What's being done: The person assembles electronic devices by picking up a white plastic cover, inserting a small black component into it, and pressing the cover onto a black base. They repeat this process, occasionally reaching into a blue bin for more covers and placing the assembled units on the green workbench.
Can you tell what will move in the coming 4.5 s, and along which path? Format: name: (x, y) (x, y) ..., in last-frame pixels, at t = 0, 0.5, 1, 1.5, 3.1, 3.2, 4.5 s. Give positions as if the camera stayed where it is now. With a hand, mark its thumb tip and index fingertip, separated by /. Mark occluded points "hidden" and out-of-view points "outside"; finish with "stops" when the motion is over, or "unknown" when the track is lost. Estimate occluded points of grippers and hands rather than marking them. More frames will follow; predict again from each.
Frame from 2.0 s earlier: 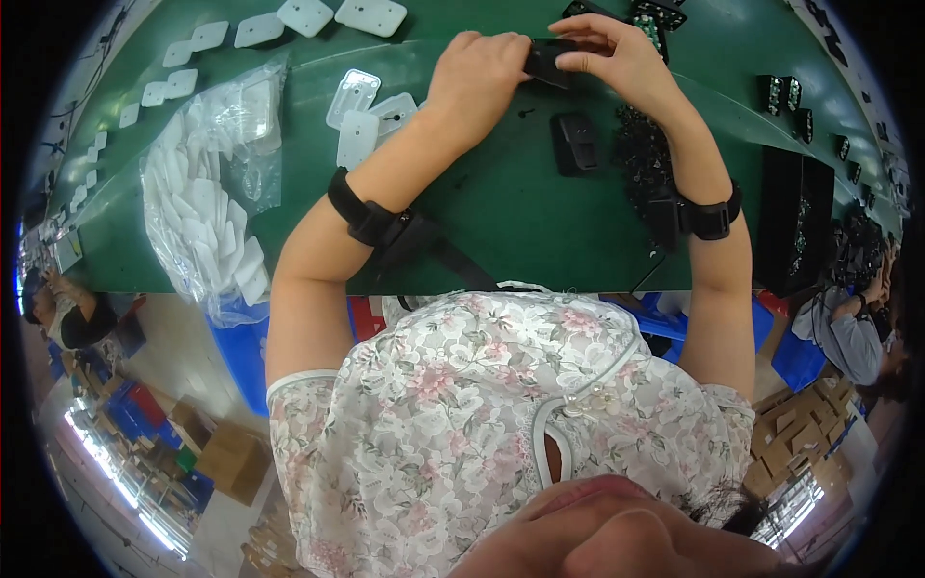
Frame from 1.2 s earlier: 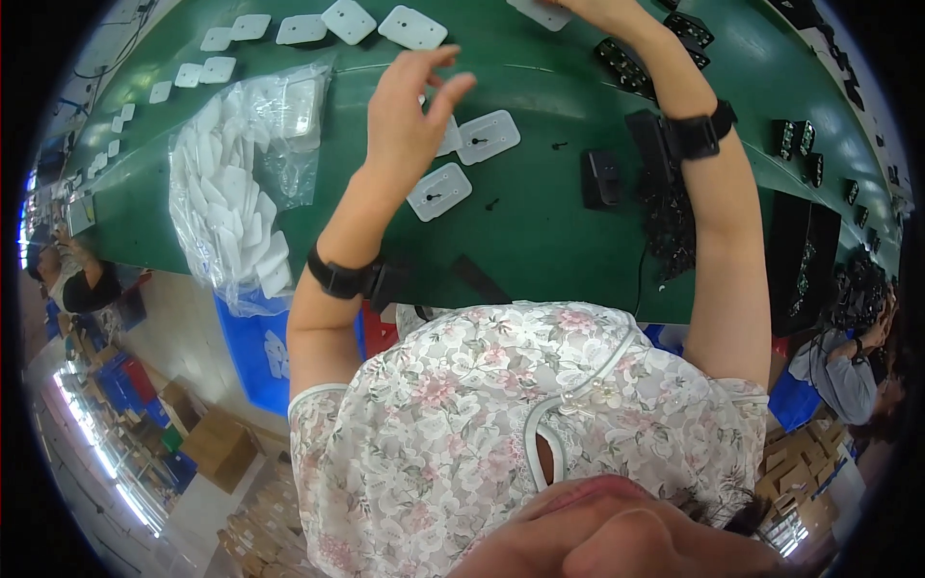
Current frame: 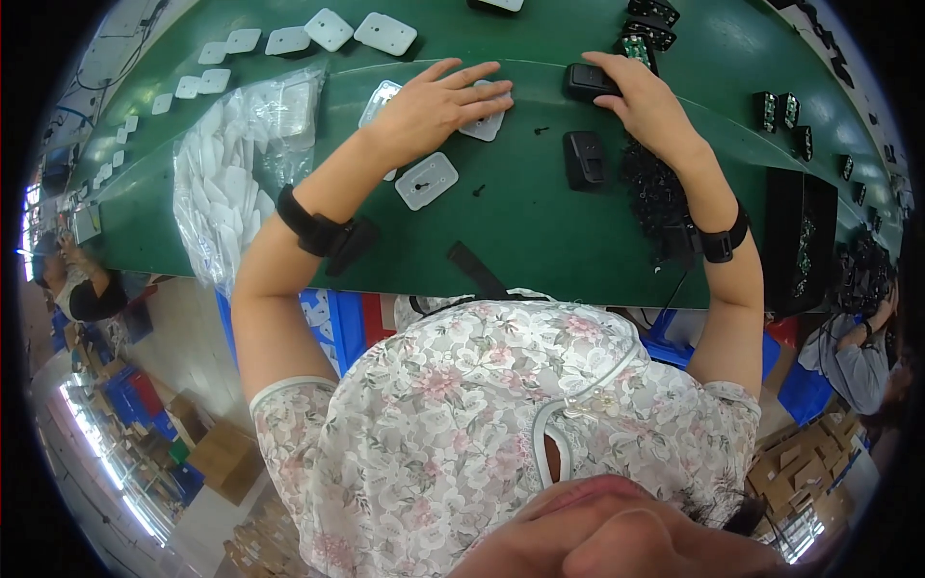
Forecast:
white plastic cover: (486, 111) (525, 109) (526, 107) (523, 109) (519, 112) (520, 112) (506, 124)
black device base: (590, 82) (592, 70) (618, 74) (618, 74) (618, 74) (618, 74) (524, 105)
left hand: (462, 108)/(504, 94) (501, 115)/(508, 83) (512, 124)/(506, 88) (514, 123)/(510, 90) (516, 124)/(512, 92) (516, 124)/(512, 92) (469, 120)/(514, 84)
right hand: (601, 96)/(590, 60) (597, 83)/(600, 51) (547, 104)/(545, 97) (545, 108)/(548, 101) (544, 108)/(546, 101) (543, 108)/(545, 101) (550, 117)/(536, 84)

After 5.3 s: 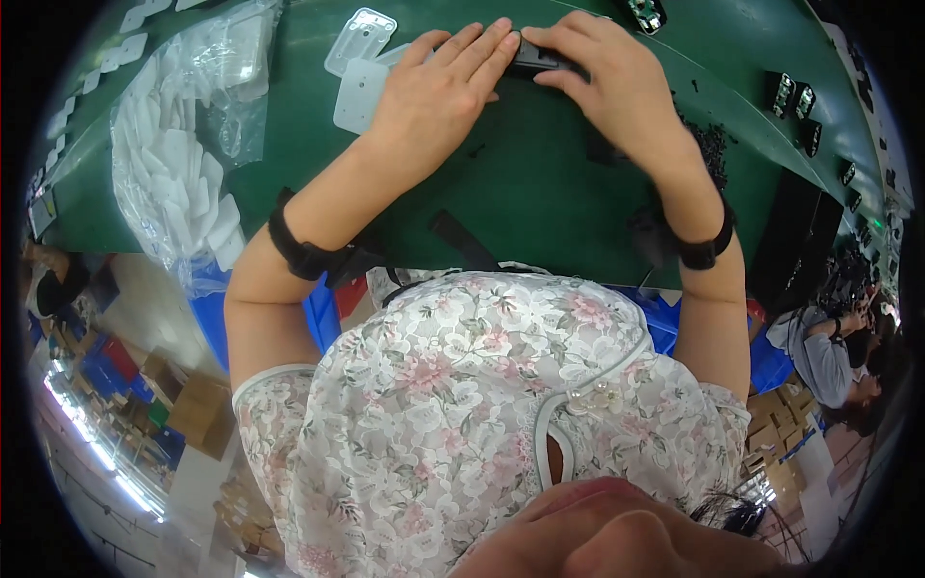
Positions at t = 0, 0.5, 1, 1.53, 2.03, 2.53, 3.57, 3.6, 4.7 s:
white plastic cover: (534, 30) outside outside outside stops
black device base: (535, 56) (539, 9) outside outside stops
white plastic cover: (399, 63) (399, 63) (399, 63) (399, 63) (399, 63) (438, 72) (521, 60) (521, 60) hidden
black device base: hidden hidden hidden hidden outside (630, 32) (606, 38) (599, 39) (523, 57)
white plastic cover: (360, 95) (360, 95) (360, 95) (353, 113) (301, 143) stops
left hand: (478, 79)/(514, 39) (523, 6)/(527, 6) (363, 57)/(349, 34) (378, 129)/(361, 90) (288, 147)/(269, 141) (425, 95)/(436, 50) (513, 74)/(540, 34) (510, 73)/(536, 31) (490, 100)/(500, 42)
right hand: (549, 74)/(533, 30) outside outside outside outside (651, 26)/(656, 17) (616, 61)/(620, 26) (610, 62)/(613, 26) (539, 64)/(519, 31)

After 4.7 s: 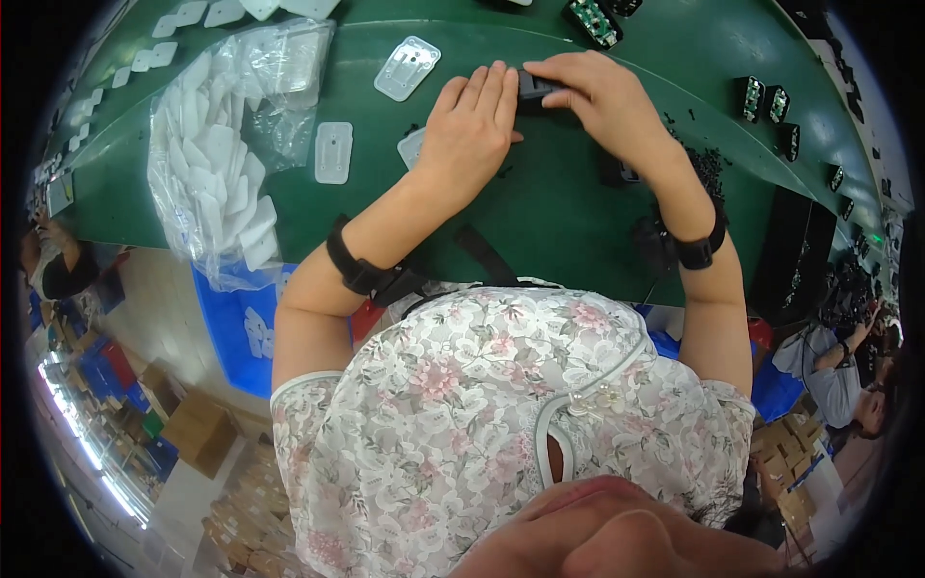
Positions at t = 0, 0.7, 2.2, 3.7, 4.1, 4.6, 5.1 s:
black device base: (536, 87) outside hidden hidden hidden hidden hidden
white plastic cover: (412, 147) (412, 147) (470, 149) hidden (546, 63) outside outside
black device base: hidden hidden (565, 2) (536, 93) (535, 42) (562, 7) outside
left hand: (506, 127)/(516, 72) (452, 21)/outside (454, 160)/(502, 131) (488, 115)/(523, 81) (523, 78)/(511, 62) (307, 162)/(270, 142) (306, 276)/(291, 275)
right hand: (550, 93)/(533, 62) outside (553, 15)/outside (558, 110)/(542, 71) (561, 63)/(553, 24) outside outside

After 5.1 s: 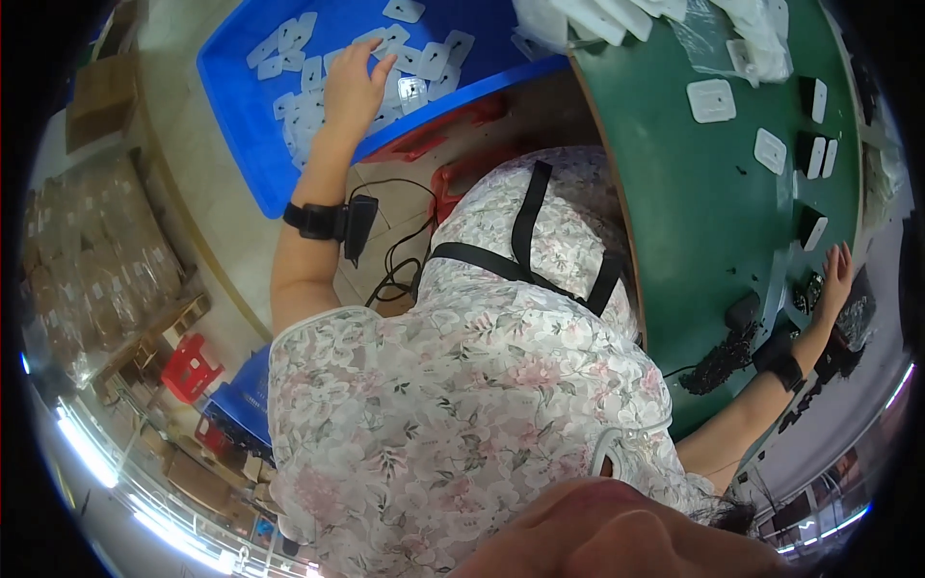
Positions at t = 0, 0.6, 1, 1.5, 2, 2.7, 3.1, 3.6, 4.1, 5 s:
white plastic cover: hidden hidden hidden hidden outside (773, 206) (773, 200) hidden hidden (814, 243)
black device base: hidden hidden hidden (831, 283) (816, 277) (806, 251) (806, 233) (777, 213) (777, 225) (802, 247)
left hand: (392, 58)/(379, 41) (445, 71)/(456, 29) (467, 34)/(445, 6) (437, 22)/(437, 6) outside (748, 196)/(803, 205) (751, 169)/(801, 178) (751, 158)/(786, 194) (748, 198)/(784, 209) (789, 153)/(809, 140)
right hand: (834, 248)/(839, 240) (825, 270)/(832, 257) (813, 282)/(819, 267) (804, 306)/(812, 295) (816, 283)/(833, 274) (796, 253)/(817, 250) (797, 252)/(822, 237) (777, 232)/(793, 211) (777, 247)/(794, 218) (823, 253)/(814, 261)

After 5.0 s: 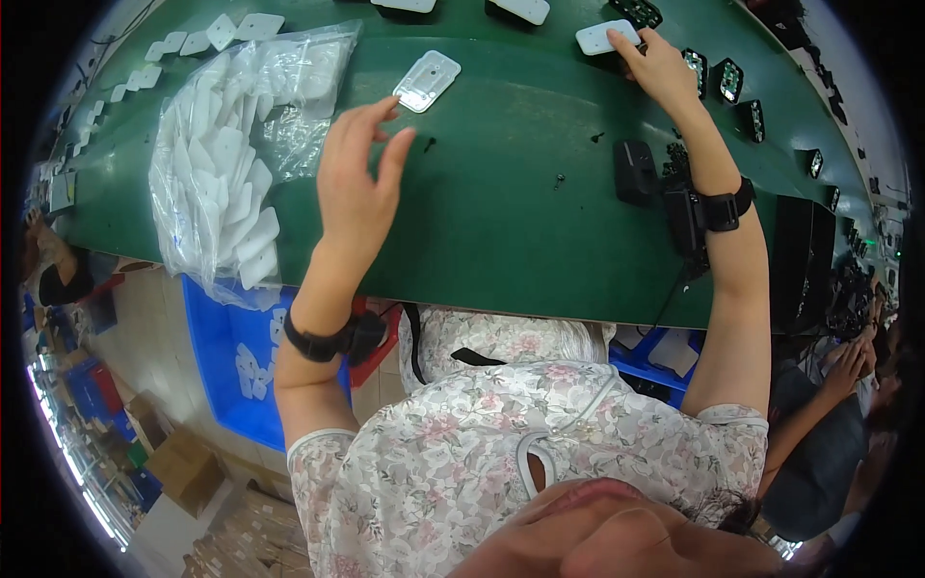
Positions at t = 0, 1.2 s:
left hand: (413, 134)/(403, 100) (371, 188)/(343, 151)
right hand: (613, 33)/(632, 39) (621, 29)/(583, 13)

